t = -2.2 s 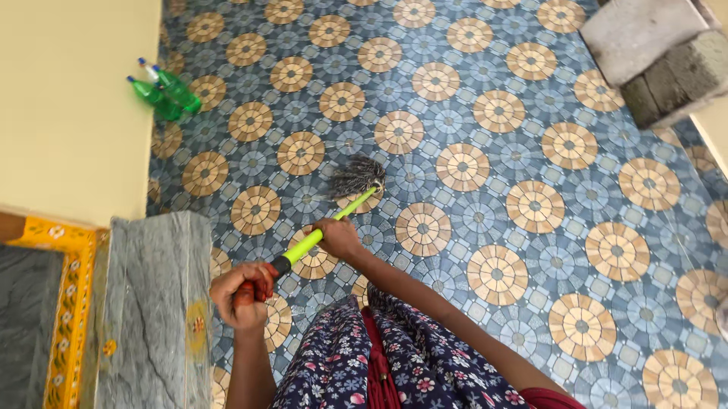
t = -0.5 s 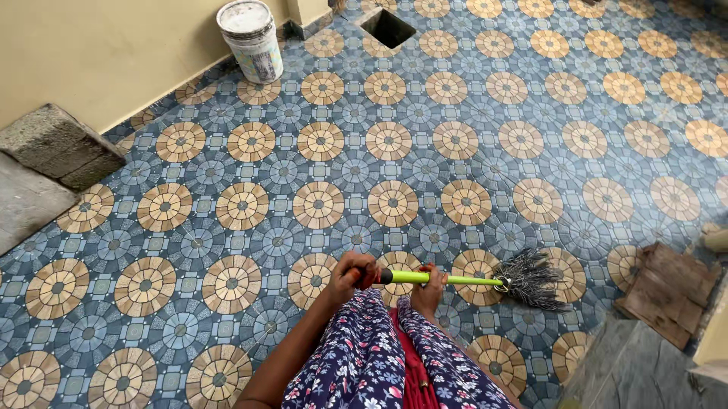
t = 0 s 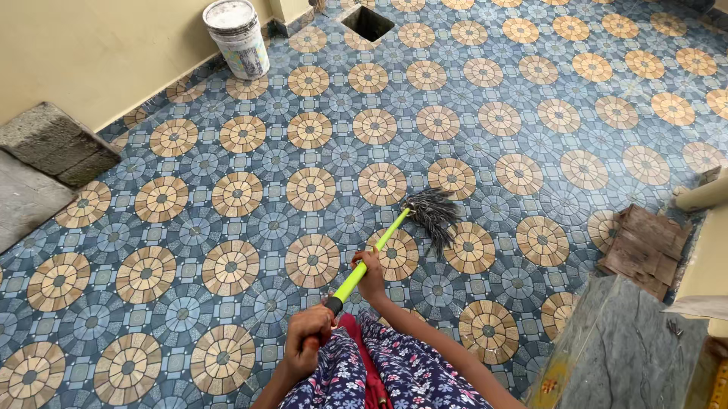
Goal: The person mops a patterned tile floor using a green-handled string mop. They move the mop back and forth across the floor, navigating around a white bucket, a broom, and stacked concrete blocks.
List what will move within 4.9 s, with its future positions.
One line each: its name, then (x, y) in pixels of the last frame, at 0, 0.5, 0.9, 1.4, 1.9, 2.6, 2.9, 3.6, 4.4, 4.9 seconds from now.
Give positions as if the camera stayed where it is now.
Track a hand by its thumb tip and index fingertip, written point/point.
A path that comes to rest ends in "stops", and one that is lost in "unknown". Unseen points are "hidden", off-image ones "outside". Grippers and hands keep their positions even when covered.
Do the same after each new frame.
green-handled string mop: (382, 241) (254, 263) (264, 271) (382, 298) (361, 251) (253, 147) (245, 154) (380, 71) (425, 110) (400, 43)
left hand: (322, 337)/(317, 340) (203, 396)/(207, 397) (91, 379)/(105, 365) (266, 292)/(273, 303) (234, 233)/(243, 244) (227, 211)/(224, 211) (229, 232)/(231, 233) (326, 69)/(323, 71) (357, 43)/(353, 54) (327, 25)/(325, 27)
right hand: (352, 262)/(355, 260) (247, 300)/(246, 291) (236, 306)/(239, 291) (356, 303)/(365, 293) (332, 243)/(343, 240) (236, 189)/(245, 180) (224, 183)/(232, 177) (363, 109)/(366, 101) (406, 122)/(408, 119) (372, 82)/(371, 76)

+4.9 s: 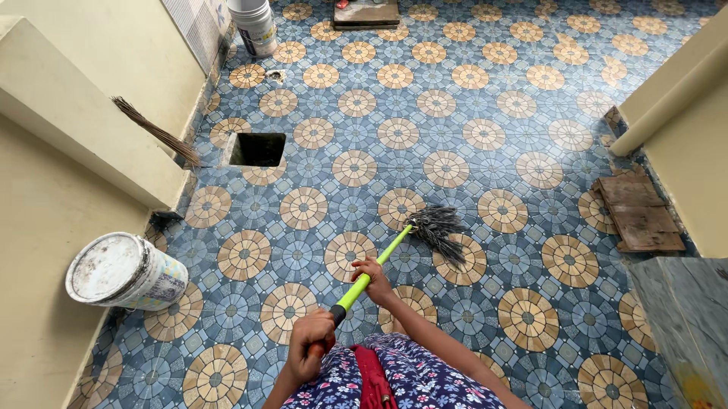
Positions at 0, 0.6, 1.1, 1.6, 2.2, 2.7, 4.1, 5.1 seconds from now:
green-handled string mop: (384, 256) (317, 254) (381, 220) (497, 240) (401, 262) (260, 309) outside outside
left hand: (327, 350)/(322, 347) (372, 318)/(367, 314) (353, 281)/(354, 281) (425, 257)/(425, 261) (320, 314)/(320, 319) outside outside outside
right hand: (355, 281)/(352, 277) (312, 295)/(312, 285) (355, 255)/(353, 245) (460, 253)/(461, 246) (371, 279)/(372, 274) (257, 340)/(256, 331) outside outside

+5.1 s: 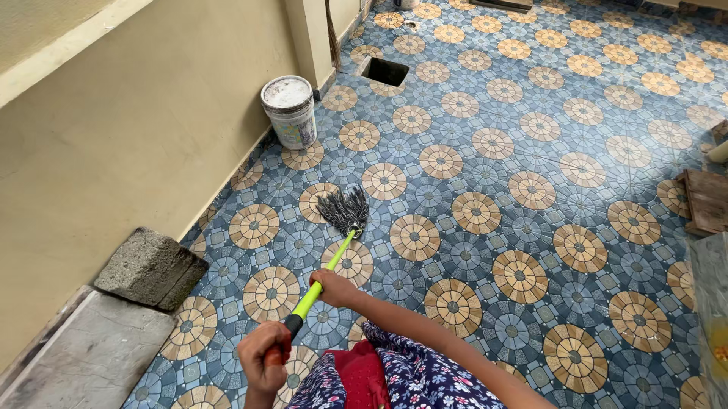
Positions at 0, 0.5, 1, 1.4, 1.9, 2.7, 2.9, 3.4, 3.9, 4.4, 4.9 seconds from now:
green-handled string mop: (333, 262) (368, 292) (528, 387) outside outside outside outside outside outside outside outside
left hand: (275, 346)/(284, 342) (253, 352)/(266, 347) outside outside outside outside outside outside unknown
right hand: (314, 296)/(314, 286) (335, 312)/(335, 298) (476, 380)/(481, 371) outside outside outside outside outside outside outside outside

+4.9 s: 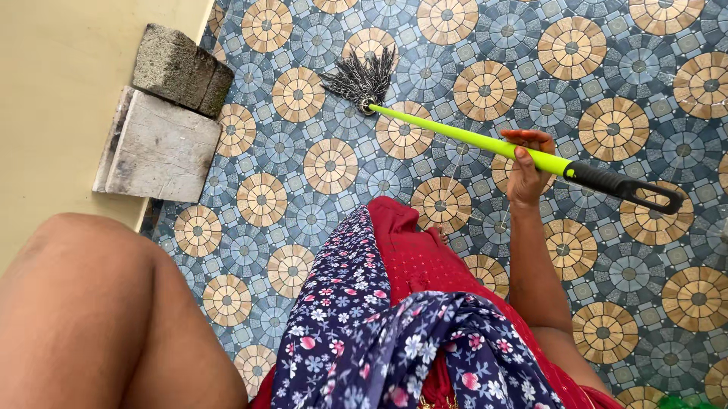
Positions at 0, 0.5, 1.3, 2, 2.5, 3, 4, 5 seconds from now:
green-handled string mop: (466, 136) (473, 168) (640, 299) (504, 120) (456, 31) outside outside outside
left hand: (284, 204)/(304, 149) (440, 200)/(445, 145) (613, 325)/(626, 310) (512, 156)/(508, 146) (470, 72)/(461, 46) (580, 46)/(599, 24) outside outside
right hand: (517, 148)/(529, 133) (559, 219)/(558, 213) (679, 390)/(712, 400) (621, 189)/(625, 182) (534, 45)/(532, 39) outside outside outside

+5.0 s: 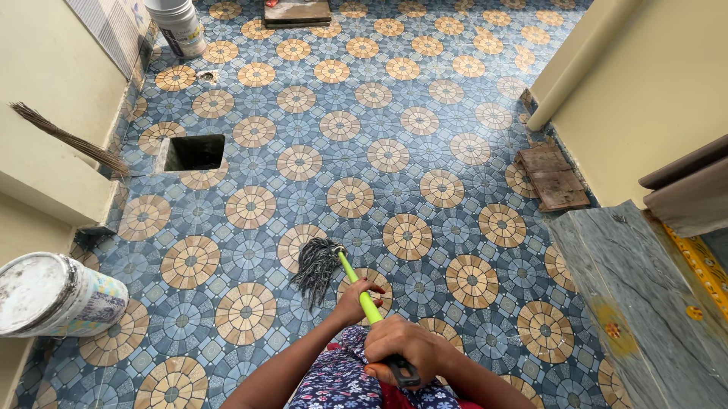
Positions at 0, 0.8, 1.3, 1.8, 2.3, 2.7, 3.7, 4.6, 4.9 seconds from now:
green-handled string mop: (354, 278) (411, 231) (334, 185) (371, 176) (481, 144) (473, 119) (351, 76) (498, 58) (504, 60)
left hand: (382, 303)/(381, 293) (419, 259)/(415, 257) (346, 211)/(344, 210) (385, 202)/(384, 199) (482, 184)/(485, 180) (479, 159)/(476, 156) (361, 109)/(358, 108) (501, 105)/(503, 102) (513, 104)/(506, 105)
right hand: (371, 369)/(388, 365) (395, 272)/(404, 274) (381, 212)/(381, 214) (447, 170)/(443, 175) (487, 146)/(489, 147) (476, 101)/(476, 101) (407, 42)/(406, 49) (514, 40)/(513, 42) (519, 43)/(518, 43)

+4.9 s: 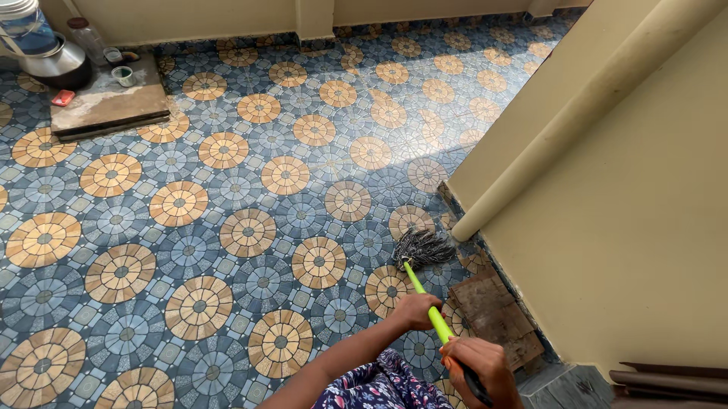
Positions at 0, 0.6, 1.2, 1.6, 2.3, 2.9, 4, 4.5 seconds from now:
green-handled string mop: (422, 292) (259, 332) outside outside outside outside outside outside
left hand: (444, 320)/(434, 315) (296, 325)/(291, 318) outside outside outside outside outside outside
right hand: (449, 361)/(447, 355) (314, 381)/(307, 390) outside outside outside outside outside unknown

